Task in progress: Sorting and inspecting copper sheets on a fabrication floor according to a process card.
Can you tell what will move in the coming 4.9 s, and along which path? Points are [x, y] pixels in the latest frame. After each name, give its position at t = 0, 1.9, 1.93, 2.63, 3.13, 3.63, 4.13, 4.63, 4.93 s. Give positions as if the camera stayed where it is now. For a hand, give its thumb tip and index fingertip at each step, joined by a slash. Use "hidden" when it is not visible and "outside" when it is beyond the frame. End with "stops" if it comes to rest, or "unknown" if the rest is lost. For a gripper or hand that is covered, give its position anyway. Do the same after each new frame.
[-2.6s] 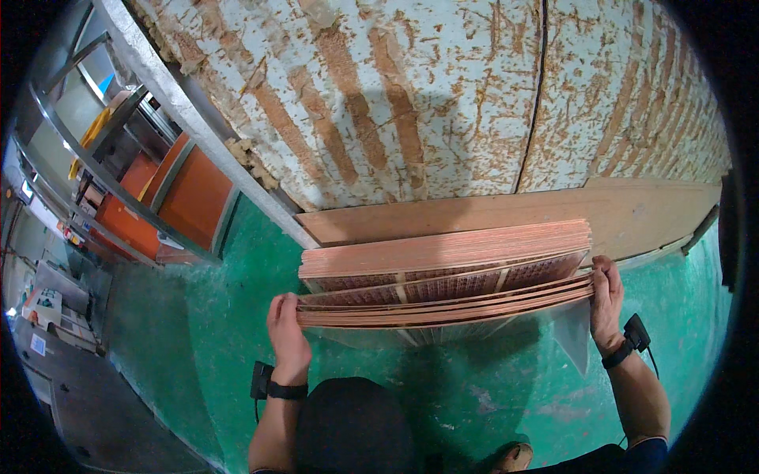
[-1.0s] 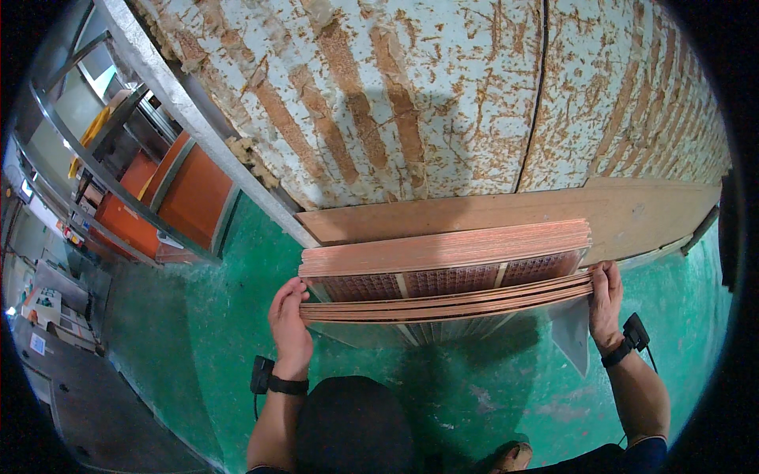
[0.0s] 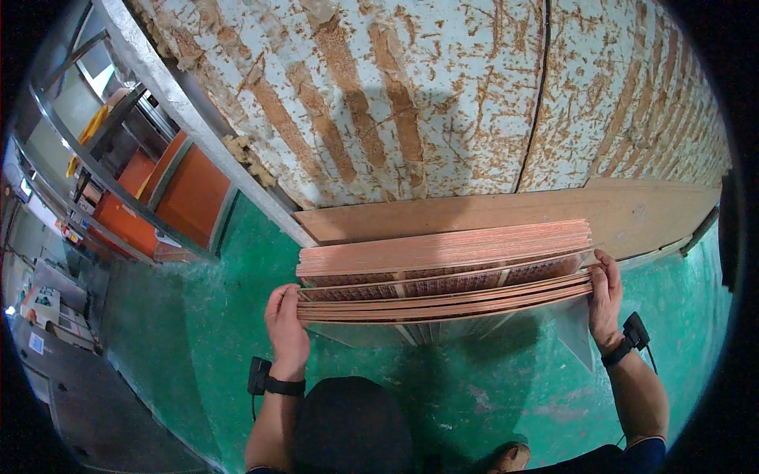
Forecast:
right hand: [599, 270]/[594, 260] [600, 267]/[599, 268] [599, 267]/[599, 269] [591, 269]/[589, 252] [595, 270]/[591, 261] [600, 270]/[598, 276] [600, 271]/[599, 277] [600, 270]/[591, 266] [600, 269]/[590, 268]

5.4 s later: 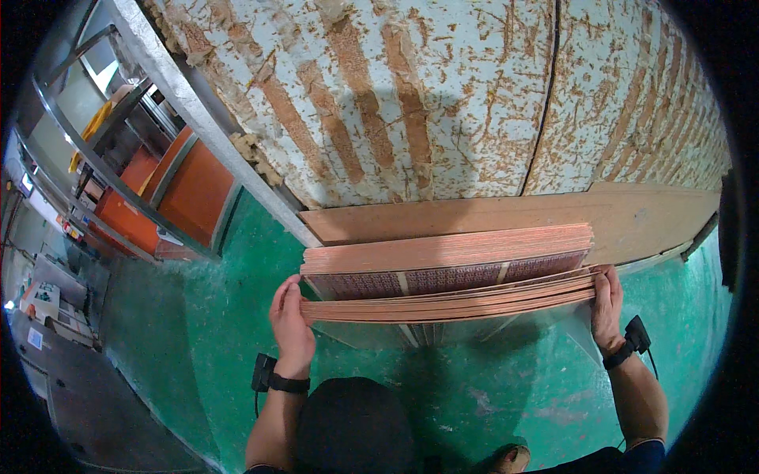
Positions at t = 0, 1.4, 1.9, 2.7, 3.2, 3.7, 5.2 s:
right hand: [602, 274]/[593, 276] [606, 273]/[596, 266] [602, 275]/[592, 272] [595, 275]/[588, 266] [595, 274]/[594, 262] [592, 272]/[589, 254] [593, 271]/[590, 267]

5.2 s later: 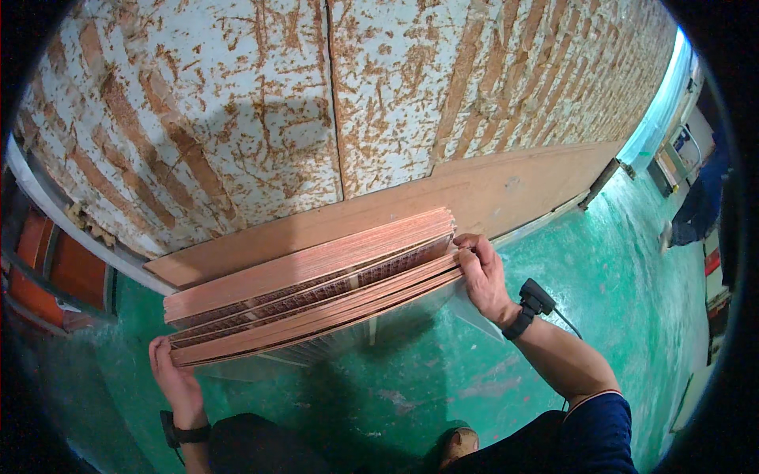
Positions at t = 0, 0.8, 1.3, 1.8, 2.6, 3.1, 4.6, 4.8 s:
bundle of copper sheets: [321, 320] [304, 322] stops
process card in clear plastic sleeve: [474, 312] [461, 310] [463, 308] [462, 310] stops
left hand: [161, 343]/[164, 338] [167, 341]/[168, 327] stops
right hand: [463, 253]/[459, 249] [466, 247]/[457, 236] [469, 248]/[462, 241] [470, 248]/[470, 249] [469, 247]/[468, 248] [469, 246]/[465, 240] [469, 247]/[460, 231] [471, 248]/[462, 233]

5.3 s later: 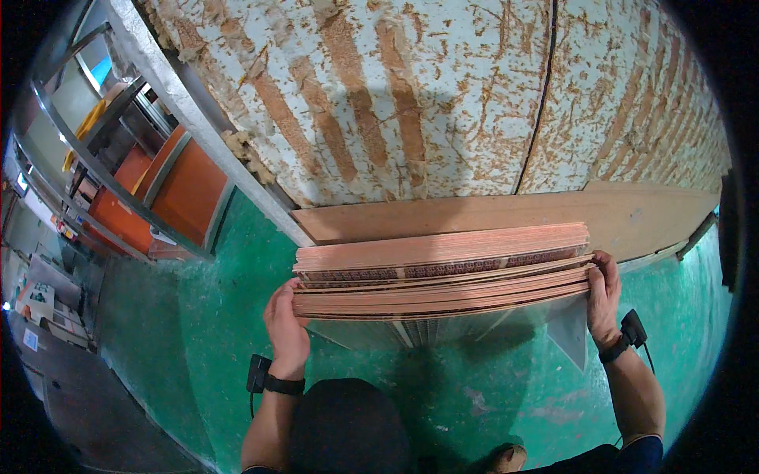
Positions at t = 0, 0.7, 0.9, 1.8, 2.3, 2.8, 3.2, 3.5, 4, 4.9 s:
bundle of copper sheets: [442, 301] [441, 299] [442, 299] [441, 300] [440, 300] [441, 298] [441, 299] [447, 303] [456, 305] [460, 315]
process card in clear plastic sleeve: [568, 329] [568, 328] [569, 328] [568, 329] [571, 327] [570, 327] [568, 330] [568, 334] [568, 334] [570, 362]
left hand: [284, 288]/[297, 283] [285, 288]/[292, 278] [285, 288]/[295, 280] [283, 286]/[293, 282] [284, 289]/[293, 286] [284, 287]/[294, 278] [283, 290]/[287, 287] [278, 293]/[281, 288] [267, 294]/[280, 296] [283, 302]/[291, 305]
right hand: [595, 270]/[593, 259] [594, 268]/[591, 252] [595, 267]/[590, 250] [593, 269]/[593, 268] [594, 268]/[588, 263] [595, 269]/[591, 267] [592, 271]/[586, 258] [588, 272]/[583, 259] [589, 274]/[584, 272] [587, 272]/[577, 287]

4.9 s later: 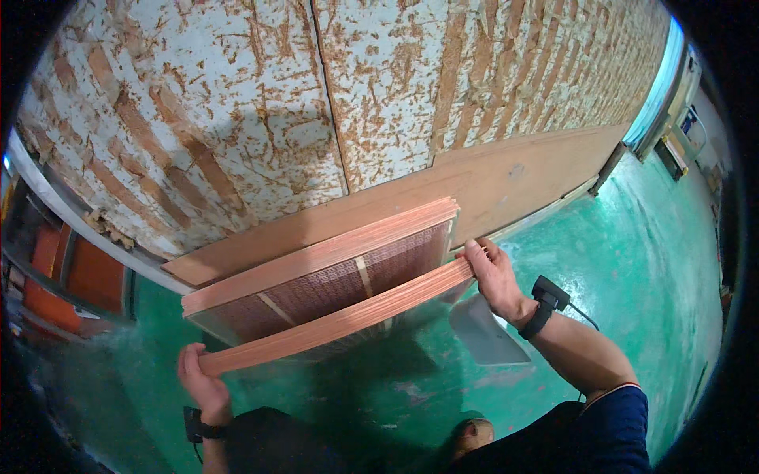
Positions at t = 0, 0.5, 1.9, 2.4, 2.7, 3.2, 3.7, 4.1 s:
bundle of copper sheets: [344, 322] [342, 334] [417, 301] [556, 231] [573, 239] [569, 213] [565, 211] [550, 206]
process card in clear plastic sleeve: [484, 334] [474, 337] [509, 302] [604, 255] [608, 269] [590, 243] [569, 266] [565, 291]
left hand: [190, 351]/[198, 351] [204, 363]/[210, 363] [287, 386]/[255, 367] [492, 278]/[470, 256] [528, 265]/[515, 245] [517, 263]/[501, 246] [503, 234]/[500, 204] [486, 284]/[490, 255]
right hand: [470, 244]/[467, 260] [477, 240]/[478, 261] [508, 222]/[499, 241] [635, 188]/[625, 199] [636, 209]/[626, 216] [619, 171]/[607, 180] [574, 210]/[567, 224] [561, 221]/[551, 239]

